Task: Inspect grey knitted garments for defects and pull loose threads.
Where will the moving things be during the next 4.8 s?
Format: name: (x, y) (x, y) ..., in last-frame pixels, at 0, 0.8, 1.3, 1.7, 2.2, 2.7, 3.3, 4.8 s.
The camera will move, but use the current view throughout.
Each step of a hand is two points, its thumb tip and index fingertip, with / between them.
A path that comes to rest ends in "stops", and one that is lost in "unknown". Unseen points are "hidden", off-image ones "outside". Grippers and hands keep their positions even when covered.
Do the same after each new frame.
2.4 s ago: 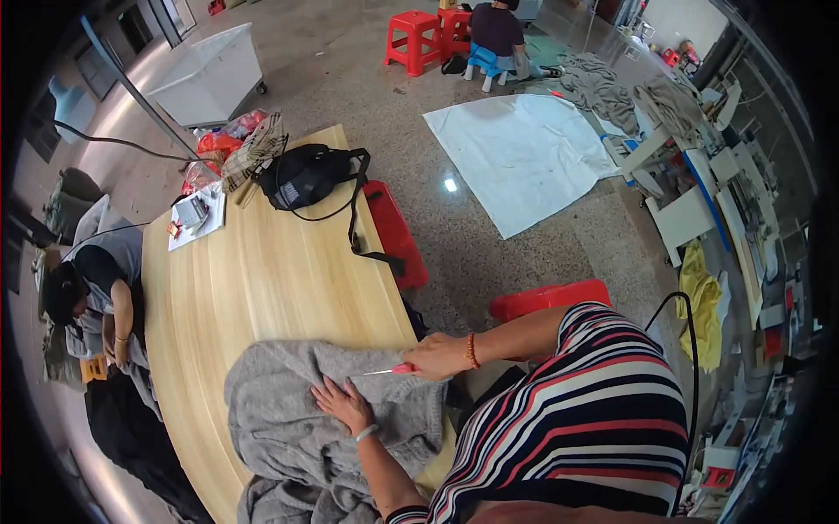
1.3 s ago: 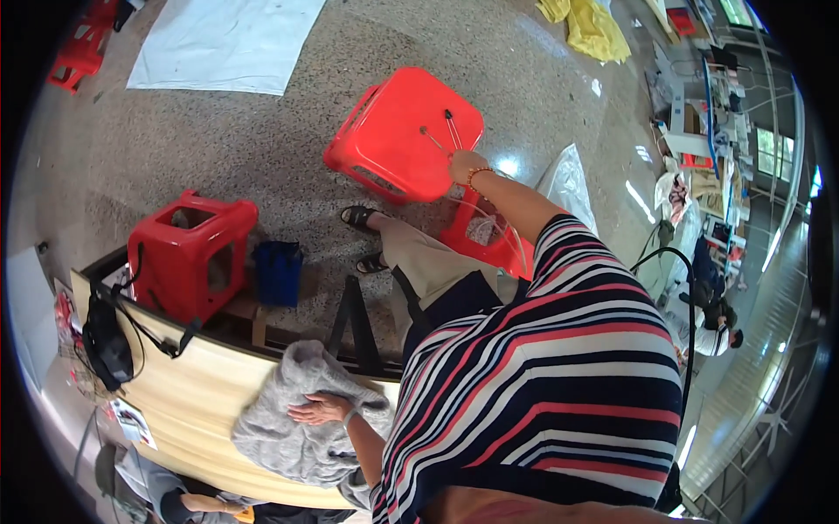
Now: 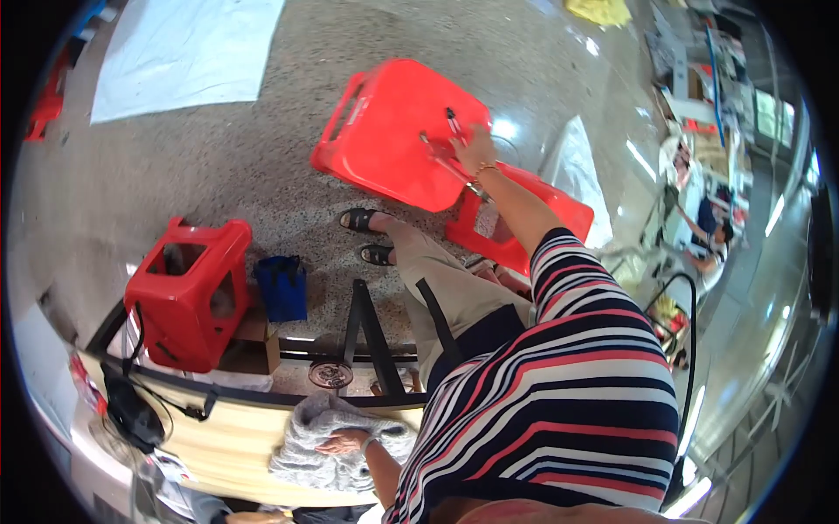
grey buttoned knit cardigan: (334, 445) (334, 445) (334, 445) (334, 445) (349, 445) (371, 448) (363, 432) (379, 471)
metal wire loop tool with black tip: (458, 128) (367, 97) (247, 410) (312, 456) (285, 441) (276, 438) (264, 433) hidden
grey knitted sweater: hidden hidden outside outside (249, 481) (275, 477) (280, 491) (280, 491)
left hand: (323, 434)/(311, 447) (330, 411)/(312, 425) (390, 404)/(368, 416) (417, 417)/(401, 422) (392, 403)/(383, 415) (401, 415)/(402, 419) (429, 416)/(430, 414) (428, 458)/(431, 458)
right hand: (455, 139)/(474, 128) (366, 98)/(359, 95) (248, 407)/(244, 393) (308, 447)/(307, 446) (293, 431)/(287, 433) (244, 476)/(247, 472) (270, 429)/(262, 414) outside

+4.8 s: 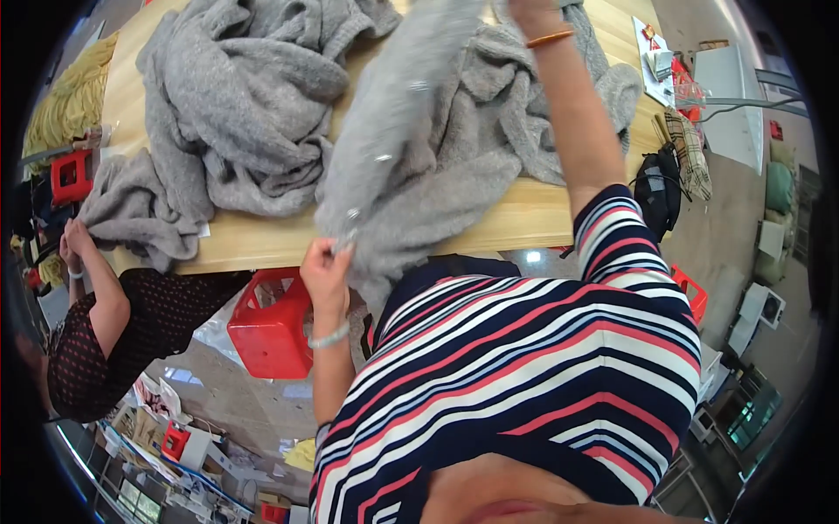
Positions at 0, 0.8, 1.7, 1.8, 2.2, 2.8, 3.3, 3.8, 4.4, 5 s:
grey buttoned knit cardigan: (400, 157) (413, 148) (410, 143) (406, 149) (412, 150) (399, 142) (418, 157) (413, 129) (431, 133) (427, 137)
metal wire loop tool with black tip: hidden (392, 220) (403, 194) (424, 180) (398, 224) (402, 214) (424, 215) (444, 223) (431, 200) (431, 207)
left hand: (349, 247)/(340, 243) (360, 219)/(361, 215) (372, 220)/(367, 211) (359, 221)/(358, 214) (357, 219)/(359, 213) (384, 211)/(382, 197) (402, 225)/(390, 205) (405, 162)/(402, 164) (395, 201)/(398, 199) (395, 198)/(398, 201)
right hand: outside (408, 226)/(399, 210) (411, 183)/(396, 188) (422, 178)/(406, 183) (415, 230)/(415, 231) (412, 215)/(380, 187) (423, 215)/(405, 200) (454, 232)/(441, 213) (444, 208)/(428, 190) (444, 214)/(426, 198)

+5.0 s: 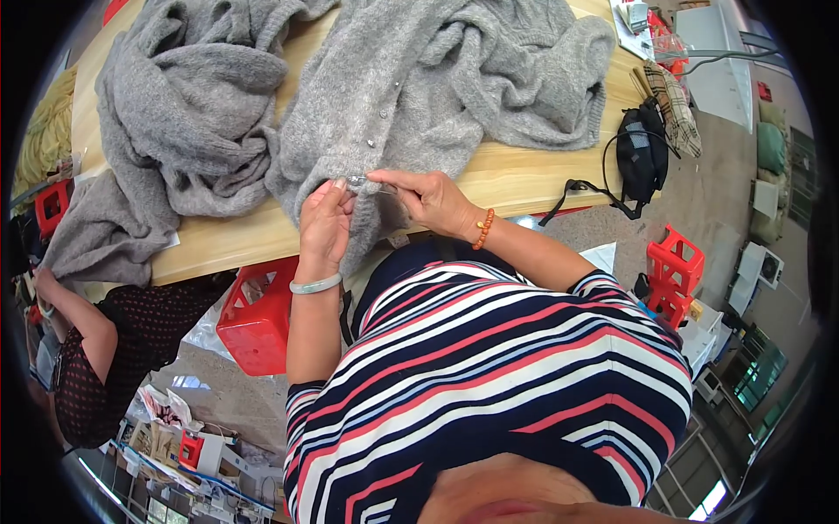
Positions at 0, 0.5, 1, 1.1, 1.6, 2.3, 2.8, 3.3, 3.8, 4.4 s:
metal wire loop tool with black tip: (380, 185) (382, 188) (394, 192) (396, 194) (390, 195) (390, 191) (391, 198) (409, 199) (395, 198) (365, 219)
left hand: (342, 180)/(346, 182) (340, 182)/(347, 187) (371, 195)/(367, 188) (368, 193)/(365, 189) (349, 188)/(348, 185) (344, 196)/(343, 192) (356, 198)/(359, 194) (386, 198)/(376, 195) (359, 181)/(363, 192) (339, 209)/(338, 193)
right hand: (396, 190)/(374, 176) (403, 189)/(382, 175) (411, 198)/(397, 167) (413, 198)/(402, 170) (407, 198)/(397, 195) (411, 190)/(398, 182) (420, 197)/(407, 195) (427, 196)/(413, 192) (415, 200)/(403, 190) (391, 214)/(379, 206)

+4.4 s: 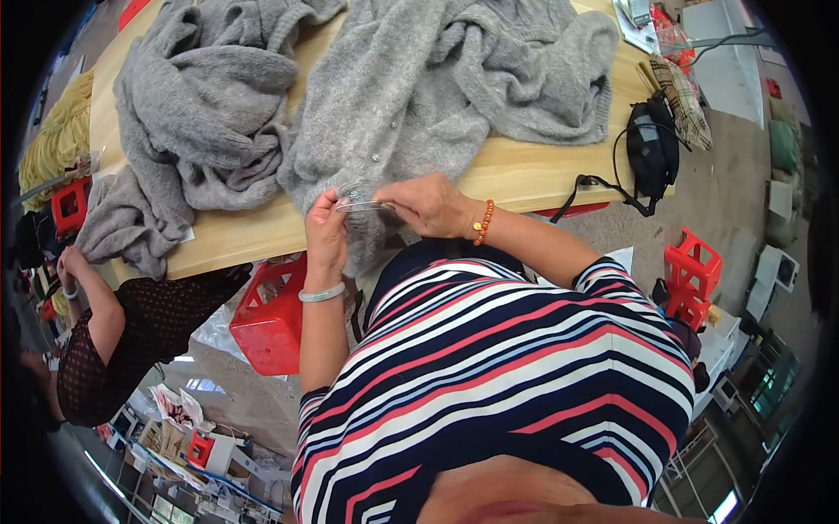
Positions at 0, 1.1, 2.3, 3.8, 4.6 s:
metal wire loop tool with black tip: (367, 206) (348, 158) (346, 166) (370, 198) (406, 196)
left hand: (344, 200)/(344, 185) (347, 204)/(344, 192) (351, 200)/(349, 191) (360, 208)/(364, 200) (377, 185)/(370, 178)
right hand: (392, 201)/(381, 193) (356, 182)/(359, 190) (350, 189)/(357, 195) (385, 201)/(370, 177) (423, 201)/(408, 187)

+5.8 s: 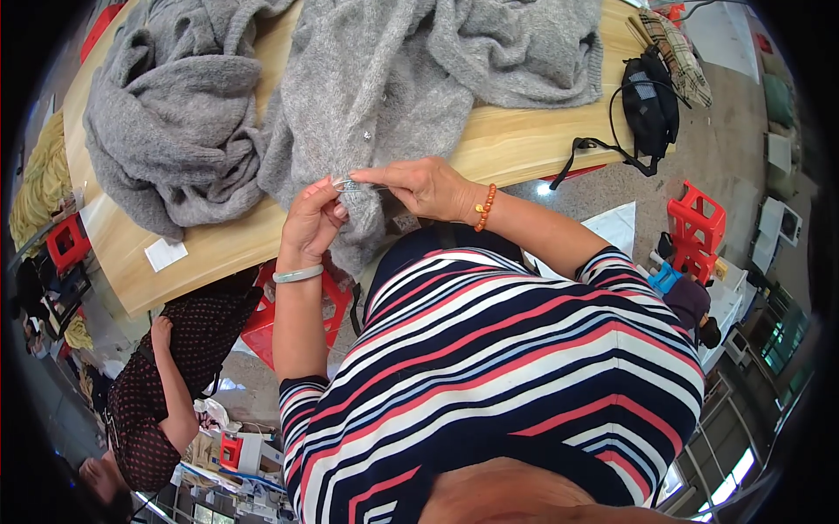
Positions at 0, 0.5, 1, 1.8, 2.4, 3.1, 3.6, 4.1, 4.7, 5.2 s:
metal wire loop tool with black tip: (367, 183) (368, 177) (364, 181) (364, 173) (382, 176) (389, 181) (387, 182) (389, 175) (381, 179) (394, 177)
left hand: (338, 183)/(344, 180) (342, 186)/(345, 174) (337, 183)/(346, 172) (335, 178)/(342, 174) (378, 201)/(359, 178) (349, 184)/(346, 176) (347, 181)/(346, 177) (349, 181)/(346, 175) (360, 176)/(356, 167) (361, 182)/(358, 183)
right hand: (395, 186)/(358, 174) (387, 181)/(361, 175) (394, 177)/(360, 171) (389, 173)/(358, 160) (404, 177)/(379, 159) (407, 183)/(399, 175) (409, 178)/(396, 173) (410, 176)/(397, 167) (401, 179)/(394, 171) (411, 179)/(410, 173)

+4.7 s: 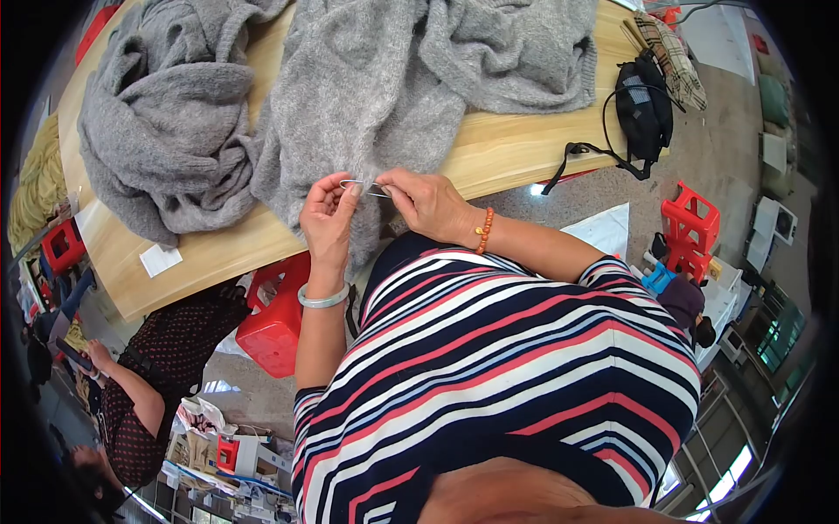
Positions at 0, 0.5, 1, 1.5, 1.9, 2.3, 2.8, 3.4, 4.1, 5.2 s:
grey buttoned knit cardigan: (354, 105) (352, 104) (360, 98) (362, 86) (368, 90) (354, 104) (349, 118) (344, 104) (236, 125) (305, 173)
metal wire loop tool with black tip: (372, 189) (385, 185) (496, 138) (606, 103) (611, 105) hidden hidden hidden hidden hidden
left hand: (351, 186)/(347, 176) (353, 190)/(349, 191) (342, 203)/(333, 195) (334, 186)/(328, 182) (352, 190)/(350, 181) (380, 202)/(378, 194) (368, 212)/(359, 201) (356, 193)/(372, 207) (189, 206)/(178, 169) (318, 141)/(320, 144)
right hand: (392, 189)/(385, 181) (402, 188)/(401, 182) (503, 155)/(497, 151) (606, 119)/(603, 117) (609, 115)/(609, 112) (393, 189)/(382, 179) (378, 196)/(367, 194) (365, 161)/(344, 143) (253, 309)/(219, 267) (362, 167)/(360, 158)

